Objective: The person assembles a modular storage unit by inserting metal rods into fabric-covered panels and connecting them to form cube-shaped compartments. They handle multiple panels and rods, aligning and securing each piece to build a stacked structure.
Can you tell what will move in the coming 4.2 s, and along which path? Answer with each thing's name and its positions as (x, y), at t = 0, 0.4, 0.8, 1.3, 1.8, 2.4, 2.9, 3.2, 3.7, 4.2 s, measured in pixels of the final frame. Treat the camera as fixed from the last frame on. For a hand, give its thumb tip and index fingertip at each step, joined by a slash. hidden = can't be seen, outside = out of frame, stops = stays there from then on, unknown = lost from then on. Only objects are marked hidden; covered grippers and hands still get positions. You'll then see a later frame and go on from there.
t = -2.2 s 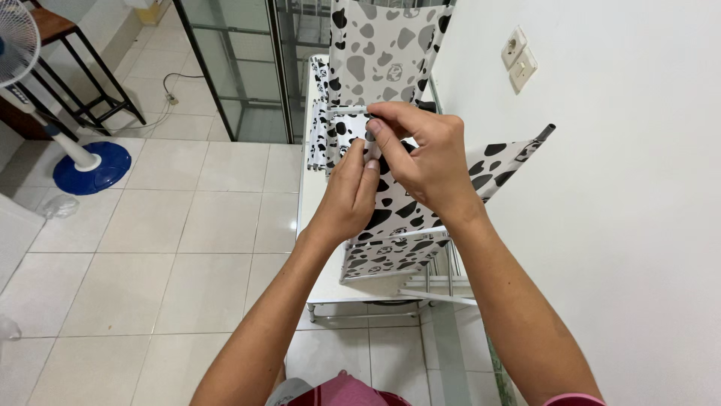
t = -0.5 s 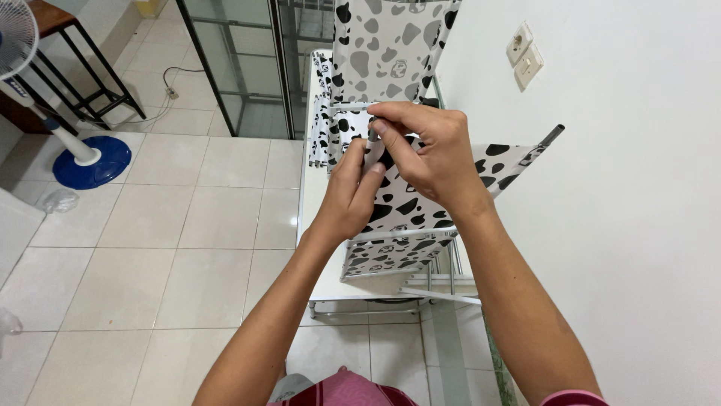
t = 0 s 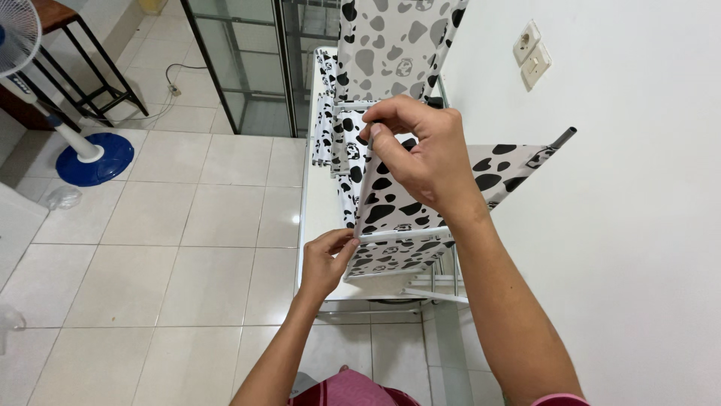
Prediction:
cow-print fabric side panel with rods: (419, 203) (418, 206) (416, 210) (403, 207) (394, 211) (401, 199) (394, 199) (413, 204) (412, 210) (383, 210)
left hand: (356, 241)/(355, 230) (356, 247)/(354, 237) (358, 248)/(356, 238) (353, 246)/(354, 234) (349, 242)/(347, 236) (348, 246)/(349, 240) stops
right hand: (378, 128)/(368, 119) (380, 133)/(376, 119) (378, 133)/(370, 121) (373, 133)/(371, 123) (365, 144)/(363, 134) (354, 144)/(369, 144) (355, 153)/(364, 152) (371, 86)/(348, 111) (339, 91)/(332, 127) (354, 75)/(353, 124)

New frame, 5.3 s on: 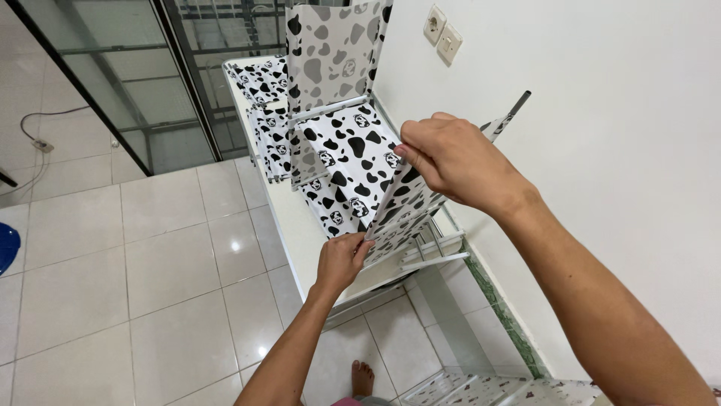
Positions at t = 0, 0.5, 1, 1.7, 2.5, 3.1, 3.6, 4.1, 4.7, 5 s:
cow-print fabric side panel with rods: (419, 189) (413, 185) (418, 185) (427, 169) (375, 197) (351, 203) (355, 198) (396, 201) (409, 198) (407, 184)
left hand: (371, 243)/(367, 241) (375, 228)/(369, 225) (378, 228)/(367, 232) (386, 215)/(365, 189) (582, 97)/(551, 91) (594, 71)/(574, 94) (607, 90)/(583, 98) (510, 136)/(499, 123) (516, 130)/(525, 80) (385, 189)/(371, 140)
right hand: (398, 147)/(419, 152) (396, 142)/(416, 150) (402, 142)/(423, 150) (558, 119)/(538, 117) (457, 215)/(434, 207) (440, 214)/(428, 221) (451, 212)/(432, 212) (460, 198)/(436, 201) (503, 136)/(497, 119) (501, 129)/(491, 121)

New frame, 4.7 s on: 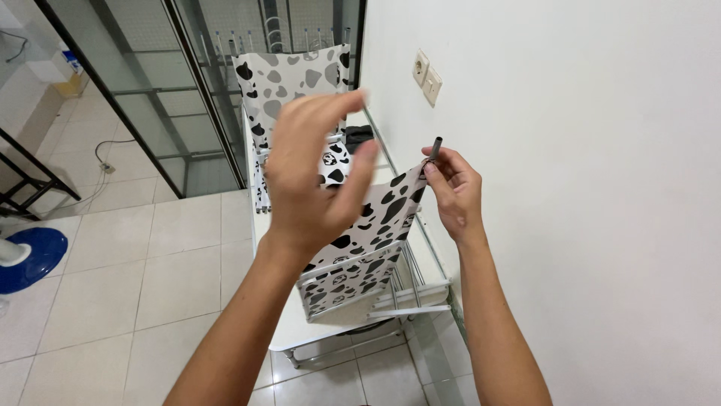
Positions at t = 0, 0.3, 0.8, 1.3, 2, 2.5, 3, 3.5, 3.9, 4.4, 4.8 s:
cow-print fabric side panel with rods: (366, 223) (350, 208) (345, 209) (346, 208) (348, 216) (349, 217) (346, 210) (354, 210) (447, 236) stops
white shelf frame with two metal rods: (403, 277) (403, 277) (403, 277) (403, 277) (403, 277) (403, 277) (403, 277) (403, 277) (403, 277) (403, 277) (439, 234)
left hand: (362, 153)/(349, 111) (294, 207)/(268, 164) (286, 205)/(267, 162) (278, 197)/(274, 185) (276, 195)/(270, 173) (288, 216)/(266, 164) (280, 205)/(269, 171) (285, 184)/(288, 178) (235, 192)/(252, 173) (265, 236)/(272, 236) (294, 242)/(301, 241)
right hand: (429, 164)/(426, 149) (424, 157)/(418, 151) (422, 157)/(431, 127) (419, 158)/(432, 130) (438, 144)/(437, 132) (431, 159)/(445, 122) (432, 153)/(437, 134) (448, 140)/(441, 140) (494, 209)/(498, 198) (468, 317)/(474, 319) (450, 317)/(459, 319)

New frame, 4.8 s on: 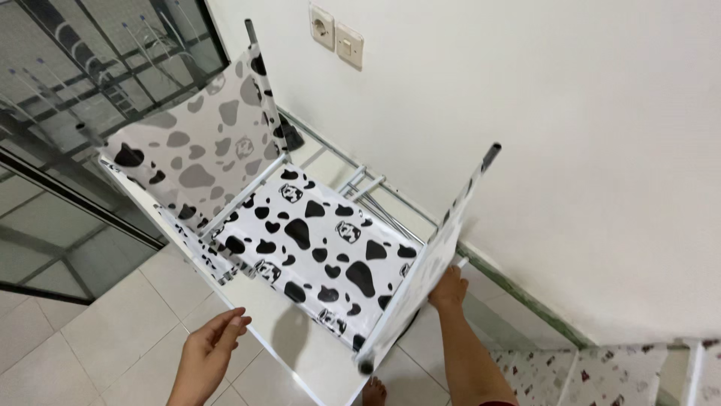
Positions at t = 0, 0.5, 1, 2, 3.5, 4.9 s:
white shelf frame with two metal rods: (397, 220) (431, 175) outside hidden hidden hidden
left hand: (235, 321)/(242, 309) (280, 251)/(293, 255) (297, 67)/(294, 23) outside/(38, 20) (148, 136)/(163, 104) (163, 79)/(201, 95)
right hand: (431, 281)/(438, 277) (465, 235)/(464, 226) (621, 110)/(608, 89) (450, 157)/(464, 138) (194, 75)/(196, 62) (205, 91)/(197, 79)

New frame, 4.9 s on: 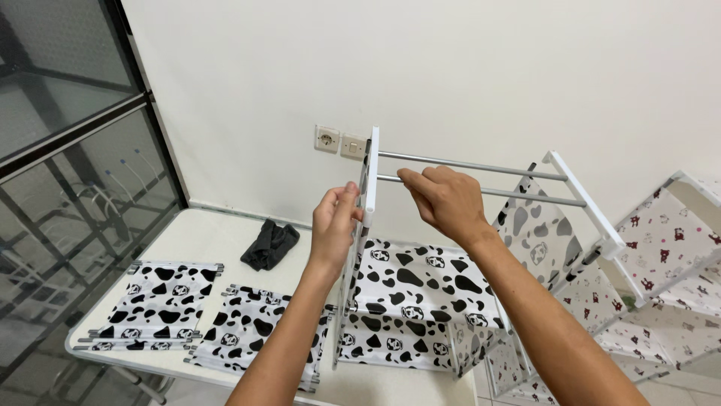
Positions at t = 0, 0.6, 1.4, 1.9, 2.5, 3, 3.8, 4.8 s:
white shelf frame with two metal rods: (479, 180) (477, 179) (437, 175) (422, 170) (418, 170) (414, 167) (430, 177) (427, 176)
left hand: (355, 188)/(359, 193) (375, 143)/(383, 136) (361, 157)/(373, 154) (363, 159)/(373, 158) (362, 157)/(373, 156) (362, 155)/(372, 156) (363, 158)/(376, 160) (365, 156)/(375, 163)
right hand: (411, 180)/(402, 175) (414, 175)/(414, 183) (358, 138)/(366, 129) (358, 140)/(364, 134) (358, 139)/(362, 136) (354, 137)/(360, 135) (359, 126)/(372, 139) (336, 109)/(357, 137)

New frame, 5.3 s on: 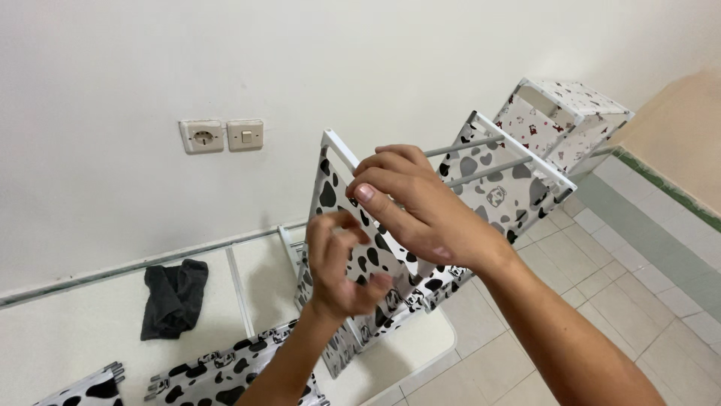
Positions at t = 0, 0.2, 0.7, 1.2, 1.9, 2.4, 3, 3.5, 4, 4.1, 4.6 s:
cow-print fabric side panel with rods: (496, 192) (496, 192) (496, 192) (496, 192) (520, 204) (520, 200) (518, 207) (517, 205) (524, 216) (530, 221) (524, 181)
white shelf frame with two metal rods: (451, 166) (464, 182) (507, 185) (536, 183) (445, 164) (467, 155) (445, 160) (425, 156) (439, 163) (431, 163) (431, 163)
left hand: (392, 269)/(366, 239) (445, 281)/(406, 291) (429, 261)/(420, 274) (527, 299)/(482, 310) (558, 186)/(569, 185) (577, 171)/(574, 170) (575, 181)/(570, 178) (611, 132)/(569, 125) (635, 126)/(606, 119) (616, 144)/(600, 141) (470, 169)/(465, 170)
right hand: (361, 192)/(353, 197) (366, 203)/(357, 206) (382, 207)/(373, 215) (588, 184)/(577, 173) (549, 207)/(552, 200) (550, 197)/(548, 192) (553, 197)/(547, 193) (550, 197)/(544, 198) (556, 200)/(553, 201) (559, 204)/(558, 199) (570, 188)/(560, 179)

